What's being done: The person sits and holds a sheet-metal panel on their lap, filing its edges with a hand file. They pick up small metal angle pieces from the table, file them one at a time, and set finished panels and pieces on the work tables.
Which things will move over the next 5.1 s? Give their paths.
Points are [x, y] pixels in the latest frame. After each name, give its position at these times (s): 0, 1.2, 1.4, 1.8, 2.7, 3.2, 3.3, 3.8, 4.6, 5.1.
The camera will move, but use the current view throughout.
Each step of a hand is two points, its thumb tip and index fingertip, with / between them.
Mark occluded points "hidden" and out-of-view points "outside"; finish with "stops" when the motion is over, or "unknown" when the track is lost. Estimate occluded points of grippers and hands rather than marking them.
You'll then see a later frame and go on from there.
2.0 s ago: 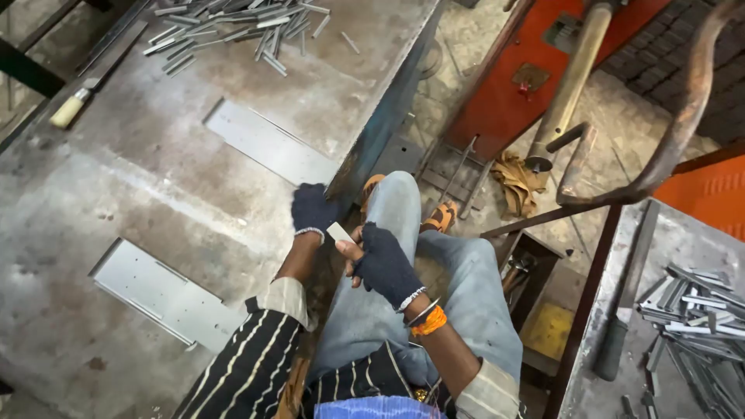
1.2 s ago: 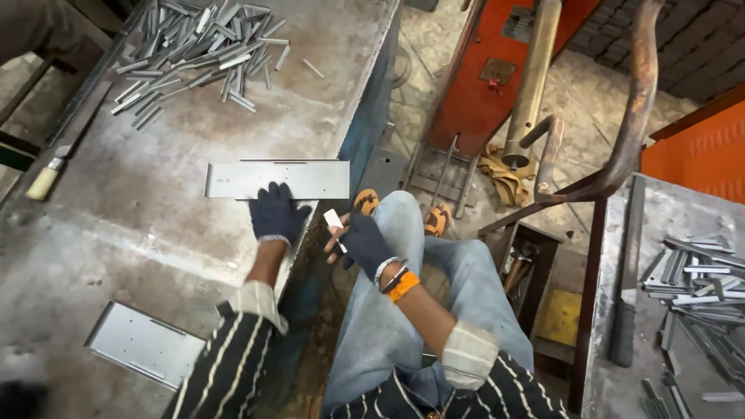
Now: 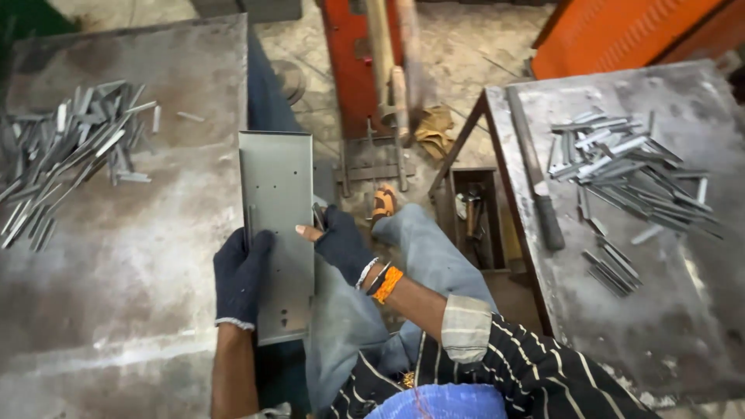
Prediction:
grey sheet-metal panel: [279, 236] [485, 241] [489, 243] [502, 237] [485, 242] [499, 244] [499, 243] [496, 236] [407, 206] [398, 205]
small flat metal file strip: [318, 216] [593, 194] [587, 194] [578, 194] hidden hidden hidden hidden hidden hidden
small metal angle piece: hidden hidden hidden hidden [512, 220] [548, 226] [547, 226] [540, 218] [444, 164] [431, 160]
left hand: [264, 238]/[264, 235] [477, 209]/[479, 214] [484, 215]/[485, 214] [498, 219]/[493, 209] [491, 235]/[489, 228] [495, 238]/[486, 229] [495, 238]/[488, 227] [491, 232]/[486, 223] [395, 183]/[397, 177] [385, 176]/[390, 168]
right hand: [299, 228]/[317, 232] [590, 205]/[611, 208] [584, 206]/[601, 207] [578, 204]/[584, 213] [525, 235]/[526, 227] [548, 238]/[576, 220] [545, 241]/[566, 219] [539, 246]/[543, 206] [438, 194]/[448, 191] [426, 186]/[441, 186]

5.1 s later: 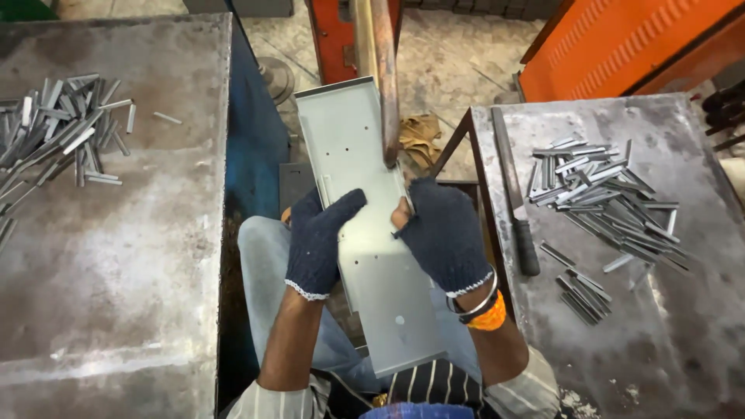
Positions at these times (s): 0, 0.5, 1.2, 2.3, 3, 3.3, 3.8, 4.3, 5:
grey sheet-metal panel: [368, 227] [367, 216] [359, 174] [363, 214] [251, 283] [193, 364] outside outside hidden
grey sheet-metal panel: hidden hidden hidden [112, 285] [112, 285] [112, 285] [112, 285] [112, 285] [166, 272]
small flat metal file strip: hidden hidden hidden hidden hidden [213, 331] [211, 387] [235, 338] [271, 291]
small metal angle piece: [402, 184] [401, 169] hidden hidden hidden hidden hidden hidden hidden
left hand: [355, 198]/[362, 189] [357, 187]/[360, 177] [345, 144]/[351, 139] [352, 194]/[357, 178] [259, 266]/[232, 231] [187, 358]/[179, 352] outside [186, 344]/[174, 342] [229, 266]/[201, 241]
right hand: [396, 210]/[411, 210] [397, 199]/[410, 202] [394, 203]/[406, 198] [400, 232]/[410, 232] [291, 245]/[317, 247] [227, 341]/[240, 329] [224, 394]/[228, 383] [249, 343]/[245, 332] [282, 299]/[278, 288]

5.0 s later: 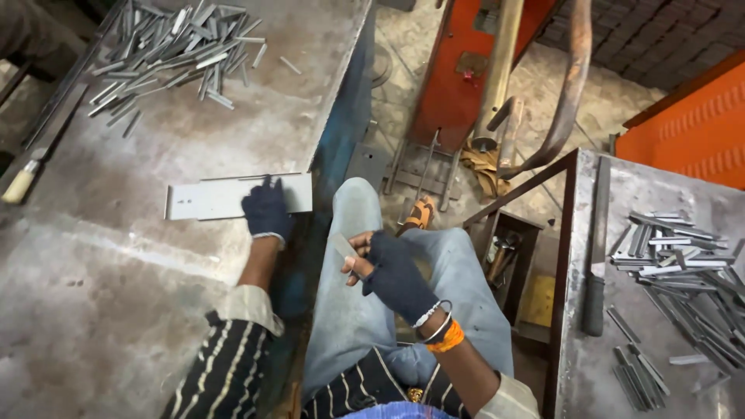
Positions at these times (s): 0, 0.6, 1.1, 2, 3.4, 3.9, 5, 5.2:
grey sheet-metal panel: [239, 197] [259, 231] [262, 198] [496, 272] [470, 264] [474, 263] [497, 226] [496, 230]
small flat metal file strip: [345, 248] [344, 249] [386, 237] [629, 302] hidden hidden hidden hidden
small metal angle piece: hidden hidden hidden hidden hidden [513, 240] [544, 194] [546, 193]
left hand: [291, 213]/[276, 181] [289, 225]/[251, 212] [293, 212]/[240, 180] [484, 246]/[485, 239] [465, 260]/[467, 252] [464, 266]/[458, 244] [491, 206]/[490, 183] [489, 210]/[489, 185]
right hand: [354, 259]/[351, 248] [351, 261]/[347, 257] [392, 250]/[390, 243] [639, 314]/[649, 314] [520, 258]/[547, 242] [509, 260]/[518, 232] [532, 205]/[541, 221] [530, 212]/[537, 226]

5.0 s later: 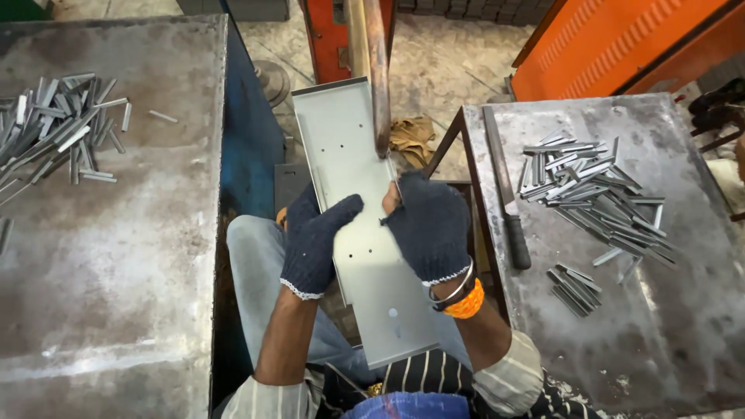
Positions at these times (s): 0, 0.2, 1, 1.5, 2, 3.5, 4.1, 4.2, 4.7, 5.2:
grey sheet-metal panel: [363, 221] [363, 225] [352, 170] [358, 176] [353, 203] outside stops
grey sheet-metal panel: hidden hidden hidden hidden hidden [107, 257] [107, 257] [142, 254] [162, 203] [217, 211]
small flat metal file strip: hidden hidden hidden hidden hidden [192, 365] [238, 325] [246, 319] [282, 247] [263, 284]
left hand: [356, 203]/[353, 180] [354, 207]/[351, 183] [343, 145]/[347, 130] [351, 155]/[352, 138] [349, 180]/[349, 161] outside [237, 257]/[194, 245] [240, 257]/[228, 259] [168, 212]/[157, 216] [147, 212]/[111, 217]
right hand: [388, 190]/[400, 202] [387, 198]/[397, 208] [391, 183]/[399, 180] [394, 196]/[401, 192] [391, 228]/[398, 228] [205, 365]/[213, 354] [249, 331]/[254, 326] [256, 321]/[261, 317] [290, 259]/[292, 250] [265, 289]/[262, 223]

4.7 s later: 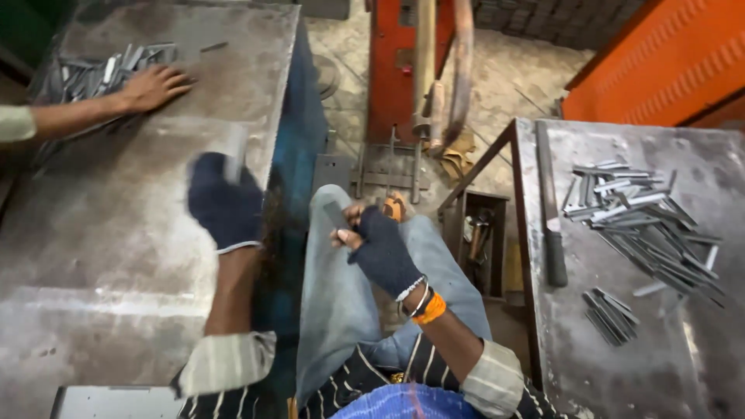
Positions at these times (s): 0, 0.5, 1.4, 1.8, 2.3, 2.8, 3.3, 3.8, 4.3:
grey sheet-metal panel: [236, 157] [301, 166] [369, 231] [426, 241] [458, 266] [460, 265] [463, 259] [459, 253] [420, 250]
small flat metal file strip: [336, 218] [325, 243] hidden hidden hidden hidden hidden hidden [440, 236]
left hand: [239, 167]/[230, 169] [248, 153]/[218, 151] [352, 213]/[356, 207] [405, 213]/[406, 203] [437, 243]/[436, 232] [440, 244]/[438, 231] [441, 246]/[437, 231] [438, 249]/[439, 239] [408, 249]/[412, 238]
right hand: [343, 230]/[344, 223] [323, 249]/[337, 185] [425, 218]/[416, 223] [574, 272]/[583, 280] [608, 290]/[631, 289] [611, 267]/[623, 268] [622, 251]/[638, 256] [489, 240]/[501, 243] [438, 246]/[447, 235]

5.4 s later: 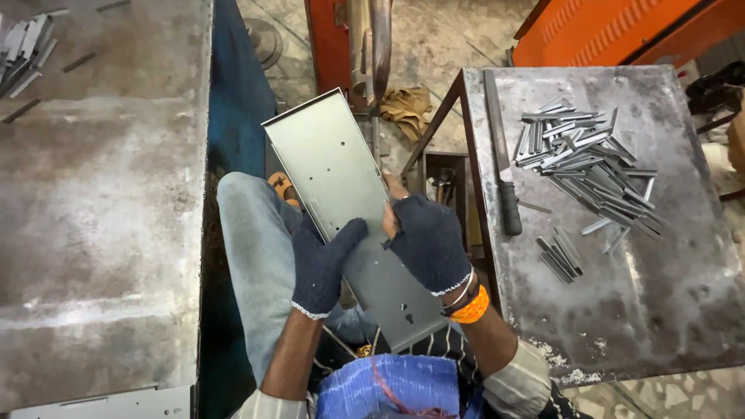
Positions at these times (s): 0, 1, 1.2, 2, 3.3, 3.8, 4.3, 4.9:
grey sheet-metal panel: [353, 219] [358, 169] [354, 166] [356, 139] [352, 150] [284, 195] [149, 383] outside
small flat metal file strip: hidden hidden hidden hidden hidden hidden [189, 343] [240, 280]
small metal angle piece: [385, 192] [393, 125] [392, 123] [396, 119] hidden hidden hidden hidden
left hand: [357, 223]/[348, 208] [351, 147]/[348, 130] [348, 143]/[351, 127] [352, 111]/[356, 95] [348, 126]/[351, 108] [273, 171]/[272, 148] [123, 387]/[113, 385] [119, 343]/[110, 339]
right hand: [387, 212]/[386, 178] [384, 153]/[398, 157] [379, 148]/[395, 152] [391, 148]/[405, 145] [388, 183]/[398, 184] [310, 167]/[334, 180] [203, 343]/[214, 331] [259, 282]/[256, 282]

